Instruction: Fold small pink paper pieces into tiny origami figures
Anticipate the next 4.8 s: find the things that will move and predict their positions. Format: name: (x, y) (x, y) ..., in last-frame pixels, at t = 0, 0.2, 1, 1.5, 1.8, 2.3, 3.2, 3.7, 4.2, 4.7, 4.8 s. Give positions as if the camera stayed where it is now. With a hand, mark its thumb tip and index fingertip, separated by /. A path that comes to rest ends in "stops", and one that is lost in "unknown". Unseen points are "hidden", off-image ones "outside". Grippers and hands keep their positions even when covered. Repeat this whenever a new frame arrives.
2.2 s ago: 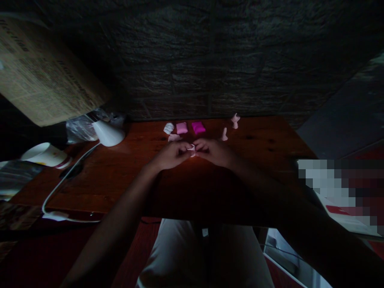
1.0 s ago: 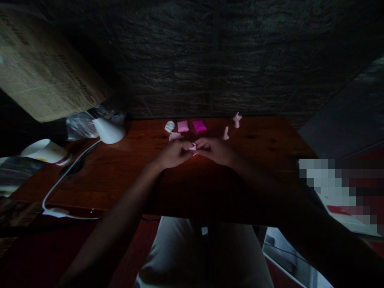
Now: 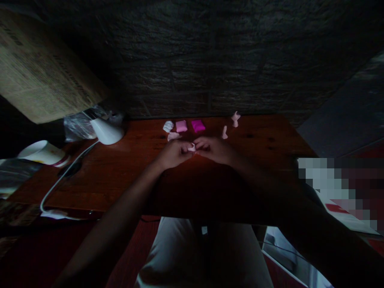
left hand: (194, 154)/(193, 157) (193, 150)/(191, 150) (188, 152)/(189, 137) (191, 153)/(188, 143) (191, 154)/(191, 148) (192, 153)/(193, 138) (194, 154)/(196, 147) stops

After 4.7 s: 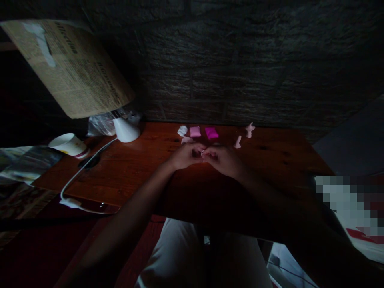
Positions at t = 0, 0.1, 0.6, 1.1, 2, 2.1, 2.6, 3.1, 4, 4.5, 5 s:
small light pink origami paper: (203, 154) (204, 154) (205, 154) (210, 144) (212, 146) (211, 145) (212, 142) stops
left hand: (206, 160)/(208, 155) (206, 161)/(208, 155) (203, 164)/(207, 150) (204, 148)/(209, 142) (205, 148)/(207, 141) (205, 148)/(207, 140) (208, 146)/(208, 138) (208, 145)/(207, 141) (210, 146)/(209, 140) stops
right hand: (204, 155)/(202, 157) (204, 156)/(202, 156) (206, 158)/(203, 157) (208, 149)/(207, 150) (207, 151)/(205, 149) (207, 151)/(204, 149) (210, 144)/(206, 144) (211, 142)/(209, 143) stops

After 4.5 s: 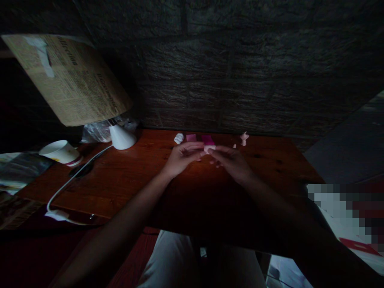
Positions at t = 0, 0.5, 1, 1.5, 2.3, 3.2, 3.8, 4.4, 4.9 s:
right hand: (207, 150)/(204, 150) (206, 150)/(205, 149) (207, 151)/(204, 150) (207, 151)/(204, 149) (214, 148)/(213, 142) (216, 153)/(204, 148) (216, 152)/(206, 146) (215, 153)/(203, 145) (214, 153)/(205, 150)

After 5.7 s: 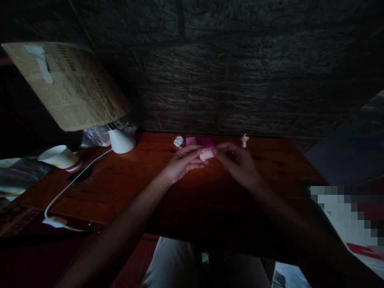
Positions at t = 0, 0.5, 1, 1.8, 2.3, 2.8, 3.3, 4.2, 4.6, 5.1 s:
right hand: (212, 151)/(212, 153) (206, 161)/(203, 163) (208, 158)/(207, 161) (210, 160)/(205, 162) (213, 160)/(207, 160) (212, 155)/(208, 157) (218, 153)/(216, 157) (211, 155)/(209, 152) (209, 156)/(208, 153) (208, 164)/(207, 152)

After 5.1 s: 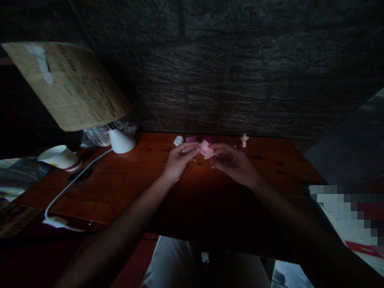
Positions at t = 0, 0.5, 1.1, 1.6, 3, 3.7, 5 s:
small light pink origami paper: (206, 150) (208, 152) (210, 151) (209, 152) (207, 151) (207, 151) (210, 157)
left hand: (201, 149)/(200, 145) (206, 153)/(204, 147) (209, 159)/(206, 144) (208, 159)/(206, 146) (206, 158)/(205, 144) (206, 158)/(206, 145) (210, 162)/(209, 151)
right hand: (209, 163)/(207, 151) (207, 159)/(206, 158) (208, 158)/(210, 161) (207, 157)/(208, 160) (211, 154)/(209, 151) (209, 158)/(206, 154) (216, 157)/(204, 154)

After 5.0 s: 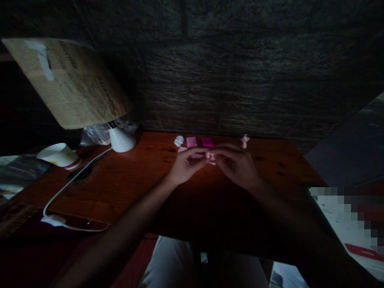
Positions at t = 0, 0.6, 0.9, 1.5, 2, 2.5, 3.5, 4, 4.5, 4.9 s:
small light pink origami paper: (211, 158) (208, 149) (211, 150) (212, 151) (210, 154) (211, 154) (213, 149) stops
left hand: (210, 162)/(210, 151) (206, 156)/(206, 144) (208, 157)/(211, 148) (208, 159)/(213, 147) (208, 160)/(213, 147) (209, 160)/(214, 149) (209, 155)/(208, 143) (207, 152)/(210, 152) (205, 151)/(206, 144) (207, 156)/(208, 140)
right hand: (217, 158)/(205, 154) (215, 149)/(218, 146) (213, 152)/(217, 141) (210, 152)/(215, 140) (211, 151)/(215, 142) (212, 151)/(214, 143) (213, 153)/(217, 139) (211, 156)/(216, 138) (213, 154)/(214, 141) (212, 156)/(211, 142)

